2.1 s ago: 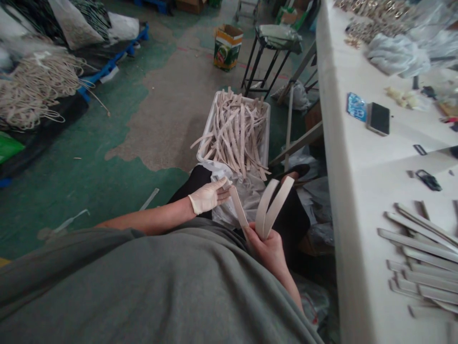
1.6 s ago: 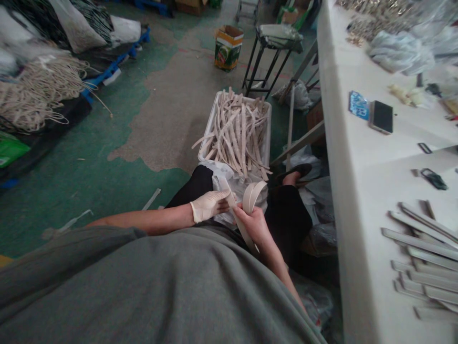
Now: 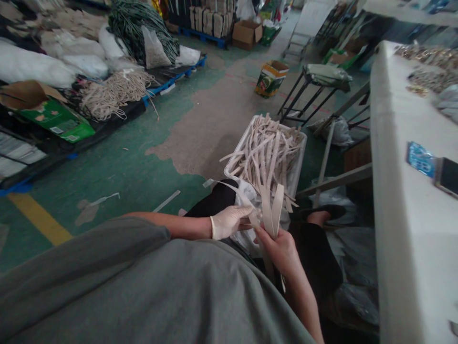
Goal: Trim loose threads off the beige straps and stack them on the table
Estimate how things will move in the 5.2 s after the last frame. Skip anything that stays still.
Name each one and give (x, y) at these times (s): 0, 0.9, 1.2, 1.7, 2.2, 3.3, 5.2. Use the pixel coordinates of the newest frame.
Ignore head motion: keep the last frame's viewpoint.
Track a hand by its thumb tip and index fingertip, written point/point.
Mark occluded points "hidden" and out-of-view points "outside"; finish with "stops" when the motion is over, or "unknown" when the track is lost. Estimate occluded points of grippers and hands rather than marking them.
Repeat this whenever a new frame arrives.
beige strap: (258, 225) (263, 232) (261, 236) (251, 243) (289, 227) (287, 236) hidden
beige strap: (266, 207) (291, 226) (274, 219) (331, 264) (353, 231) (394, 261) (343, 261)
beige strap: (277, 207) (303, 227) (289, 209) (352, 269) (361, 235) (415, 281) (375, 282)
translucent plastic sleeve: (233, 189) (239, 199) (239, 204) (239, 216) (276, 231) (271, 234) hidden
left hand: (255, 205)/(256, 213) (254, 212)/(260, 219) (254, 226)/(260, 233) (218, 164)/(227, 163) (278, 237)/(274, 242) (276, 234)/(265, 237) (272, 209)/(271, 209)
right hand: (256, 228)/(257, 241) (273, 232)/(265, 227) (258, 235)/(255, 229) (297, 284)/(291, 288) (329, 231)/(312, 225) (354, 257)/(343, 248) (321, 257)/(308, 253)

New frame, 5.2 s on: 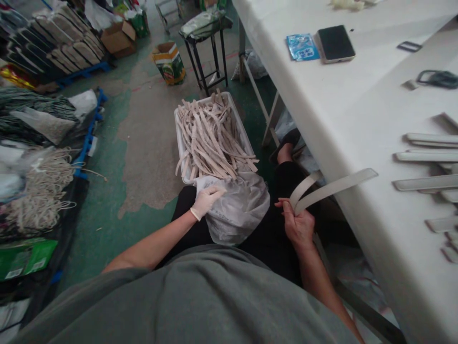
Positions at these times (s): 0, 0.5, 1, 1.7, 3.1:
beige strap: (301, 190) (269, 196) (229, 203) (241, 199) (217, 223)
beige strap: (331, 189) (289, 195) (241, 201) (256, 193) (237, 222)
translucent plastic sleeve: hidden (207, 245) (214, 248) (182, 201) (191, 200)
left hand: (225, 192)/(226, 191) (207, 250)/(215, 249) unknown

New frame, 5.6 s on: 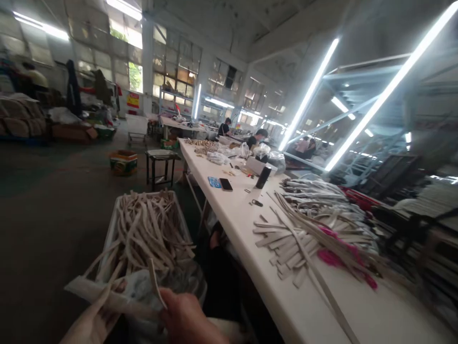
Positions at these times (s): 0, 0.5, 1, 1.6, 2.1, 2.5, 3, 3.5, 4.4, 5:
beige strap: (143, 311) (130, 318) (148, 322) (162, 324) (148, 324) (148, 305) (140, 316) (181, 286) (185, 279) (180, 284)
beige strap: hidden hidden (185, 298) (186, 280) (168, 275) (161, 274) (177, 294) (190, 238) (197, 252) (192, 259)
translucent plastic sleeve: (104, 294) (79, 307) (96, 306) (96, 315) (109, 316) (123, 291) (127, 295) (172, 312) (184, 310) (178, 310)
left hand: (120, 296)/(120, 280) (121, 308)/(124, 290) (116, 308)/(120, 296) (133, 306)/(143, 302) (160, 322)/(164, 330) (137, 317)/(149, 315) (117, 243)/(124, 239) (173, 281)/(175, 291) (180, 290)/(181, 292) (183, 303)/(185, 307)

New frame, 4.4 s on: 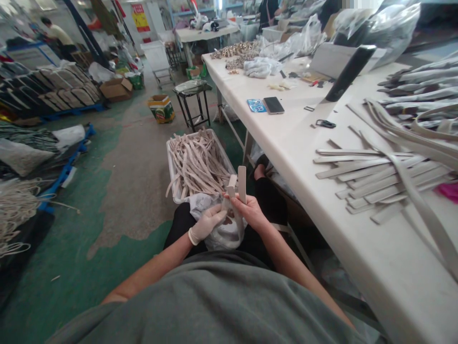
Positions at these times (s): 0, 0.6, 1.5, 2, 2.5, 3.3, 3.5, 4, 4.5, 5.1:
beige strap: (233, 205) (228, 209) (223, 234) (185, 165) hidden hidden hidden hidden hidden hidden
beige strap: (242, 184) (237, 190) (290, 226) (229, 176) (275, 208) (283, 203) (271, 200) (223, 210) (237, 188) (252, 171)
translucent plastic sleeve: (235, 226) (230, 226) (205, 222) (183, 161) hidden hidden hidden hidden hidden hidden
translucent plastic sleeve: hidden hidden hidden hidden hidden hidden hidden (205, 215) (217, 214) (232, 204)
left hand: (229, 213)/(231, 213) (233, 222)/(236, 223) (191, 194)/(195, 204) (179, 133)/(182, 140) unknown
right hand: (230, 198)/(223, 198) (226, 207)/(222, 209) (281, 234)/(277, 230) (233, 184)/(229, 180) (267, 209)/(263, 207) (270, 205)/(265, 204) (264, 202)/(260, 204) (214, 207)/(211, 219) (219, 202)/(223, 205) (235, 182)/(238, 185)

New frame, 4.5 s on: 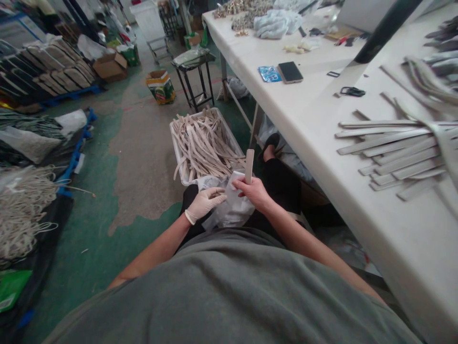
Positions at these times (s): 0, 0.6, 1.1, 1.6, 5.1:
beige strap: (249, 167) (266, 149) (264, 144) (252, 182) (200, 199)
translucent plastic sleeve: (229, 194) (243, 183) (243, 183) (152, 168) (168, 204)
left hand: (226, 197)/(226, 190) (239, 198)/(238, 201) (242, 215)/(238, 217) (121, 166)/(124, 161) (183, 195)/(188, 194)
right hand: (231, 182)/(234, 185) (247, 161)/(250, 165) (247, 156)/(249, 159) (245, 186)/(241, 194) (201, 204)/(197, 202)

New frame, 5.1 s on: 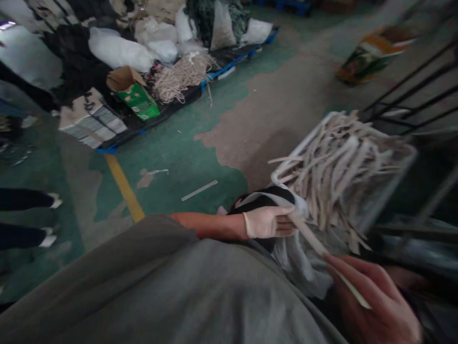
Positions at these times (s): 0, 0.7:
beige strap: (318, 248) (323, 305)
translucent plastic sleeve: (270, 195) (301, 263)
left hand: (293, 210)/(299, 215) (272, 191)/(283, 201)
right hand: (328, 268)/(321, 256) outside

